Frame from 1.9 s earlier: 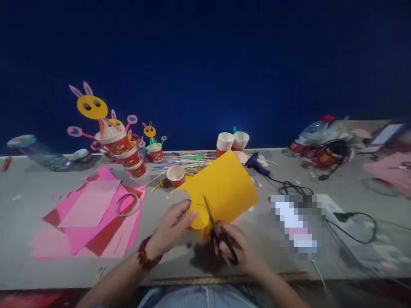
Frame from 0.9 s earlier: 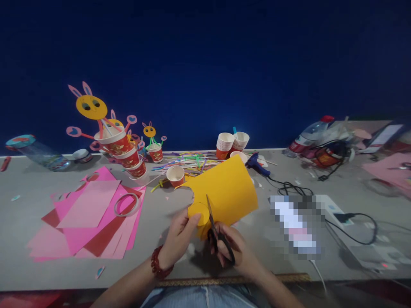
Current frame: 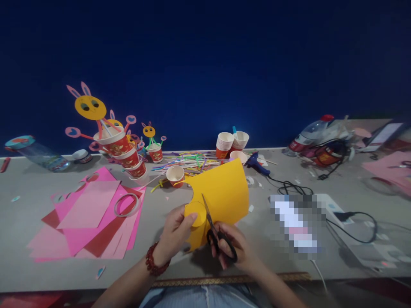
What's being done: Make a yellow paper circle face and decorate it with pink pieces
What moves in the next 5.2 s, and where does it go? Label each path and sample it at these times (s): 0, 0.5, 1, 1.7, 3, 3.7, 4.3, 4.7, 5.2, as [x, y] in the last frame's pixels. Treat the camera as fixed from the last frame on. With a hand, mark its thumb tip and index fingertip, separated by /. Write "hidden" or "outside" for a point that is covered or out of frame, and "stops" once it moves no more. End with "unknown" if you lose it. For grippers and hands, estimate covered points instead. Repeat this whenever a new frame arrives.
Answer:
yellow paper sheet: [218, 196] [218, 196] [220, 196] [220, 199] [218, 200] [218, 204] stops

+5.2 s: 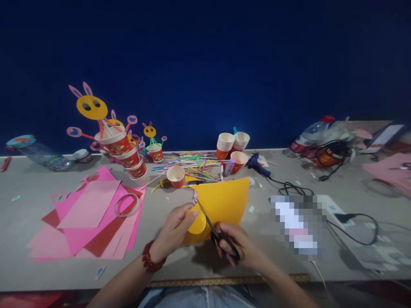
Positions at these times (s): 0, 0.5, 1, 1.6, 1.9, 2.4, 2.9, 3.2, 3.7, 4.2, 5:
yellow paper sheet: [219, 207] [219, 210] [219, 213] [222, 214] [222, 216] [222, 219] [222, 219] [222, 219] [223, 218] [221, 224] [206, 242]
black-handled scissors: [215, 232] [215, 233] [216, 233] [217, 232] [216, 233] [217, 234] [217, 233] [218, 233] [218, 231] [224, 236] [220, 232]
left hand: [198, 209]/[195, 221] [197, 210]/[195, 222] [200, 210]/[194, 221] [200, 211]/[201, 214] [201, 215]/[202, 222] [202, 217]/[203, 226] [203, 216]/[201, 226] [203, 216]/[203, 225] [198, 215]/[202, 219] [197, 214]/[198, 220] [198, 217]/[196, 225]
right hand: [219, 242]/[220, 247] [219, 242]/[222, 247] [221, 245]/[224, 247] [217, 242]/[224, 245] [216, 244]/[221, 248] [217, 248]/[223, 248] [220, 246]/[223, 247] [221, 244]/[223, 248] [221, 238]/[218, 244] [222, 247]/[229, 251] [221, 240]/[226, 246]

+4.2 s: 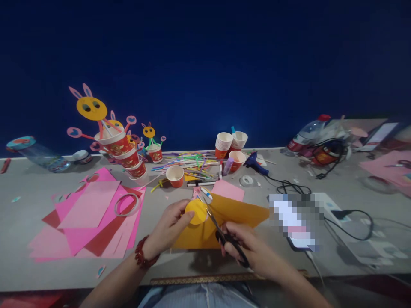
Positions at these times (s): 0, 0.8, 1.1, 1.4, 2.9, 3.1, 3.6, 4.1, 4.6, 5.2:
yellow paper sheet: [219, 222] [205, 238] [204, 238] [204, 238] [204, 237] [203, 238] [202, 241] stops
right hand: [220, 243]/[227, 247] [219, 236]/[224, 243] [218, 238]/[224, 242] [218, 239]/[225, 242] [221, 239]/[227, 243] [221, 239]/[227, 243] [223, 243]/[229, 243] [224, 244]/[229, 241] stops

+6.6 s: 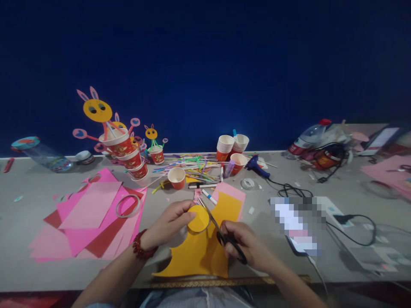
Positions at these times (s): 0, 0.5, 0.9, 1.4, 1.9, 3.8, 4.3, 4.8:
yellow paper sheet: [202, 244] [202, 244] [202, 244] [202, 244] [202, 244] [167, 191] [162, 202] [157, 258]
yellow paper circle: [198, 218] [198, 218] [197, 217] [197, 218] [196, 218] [144, 196] [146, 233] [133, 268]
black-handled scissors: [222, 233] [223, 234] [222, 233] [222, 232] [223, 233] [256, 170] [213, 216] [194, 227]
left hand: [198, 211]/[194, 220] [198, 211]/[195, 220] [197, 210]/[194, 219] [198, 211]/[194, 220] [196, 211]/[193, 220] [147, 198]/[152, 196] [156, 239]/[168, 234] [124, 270]/[126, 273]
right hand: [227, 247]/[230, 242] [227, 248]/[232, 243] [226, 245]/[232, 243] [226, 245]/[231, 243] [227, 246]/[233, 242] [232, 175]/[247, 164] [196, 228]/[205, 213] [190, 241]/[197, 229]

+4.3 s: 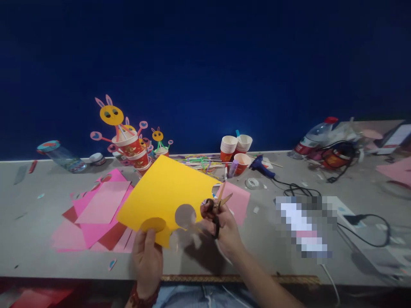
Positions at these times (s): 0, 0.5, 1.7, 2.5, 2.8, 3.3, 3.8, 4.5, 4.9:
yellow paper sheet: [168, 198] [164, 251] [163, 227] stops
yellow paper circle: [153, 227] [142, 261] [141, 233] [203, 212] [202, 213] [201, 214] [201, 212] stops
black-handled scissors: [216, 210] [198, 223] [262, 218] stops
left hand: [163, 233]/[174, 230] [134, 261]/[135, 265] [138, 237]/[137, 237] [200, 209]/[197, 211] [199, 211]/[196, 212] [204, 217]/[203, 209] [205, 219]/[205, 208] [210, 219]/[210, 211] [204, 208]/[206, 195]
right hand: [200, 221]/[208, 208] [195, 236]/[202, 224] [264, 221]/[273, 227] [221, 204]/[219, 198] [224, 204]/[218, 195] [216, 187]/[213, 189] [213, 185]/[211, 185] [212, 184]/[210, 184] [217, 173]/[214, 174]

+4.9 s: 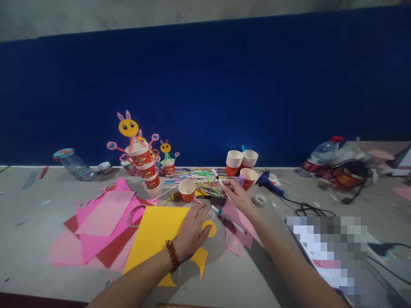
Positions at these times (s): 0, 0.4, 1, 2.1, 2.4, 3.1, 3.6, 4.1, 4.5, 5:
white marker with black cap: [218, 194] [215, 201] [216, 205] stops
left hand: [209, 225]/[212, 210] [202, 221]/[208, 217] [207, 226]/[210, 217] [205, 249]/[198, 244] [204, 250]/[205, 235] stops
right hand: [223, 186]/[220, 188] [222, 201]/[221, 202] [222, 221]/[222, 222] [221, 221]/[223, 222] [214, 221]/[216, 223] stops

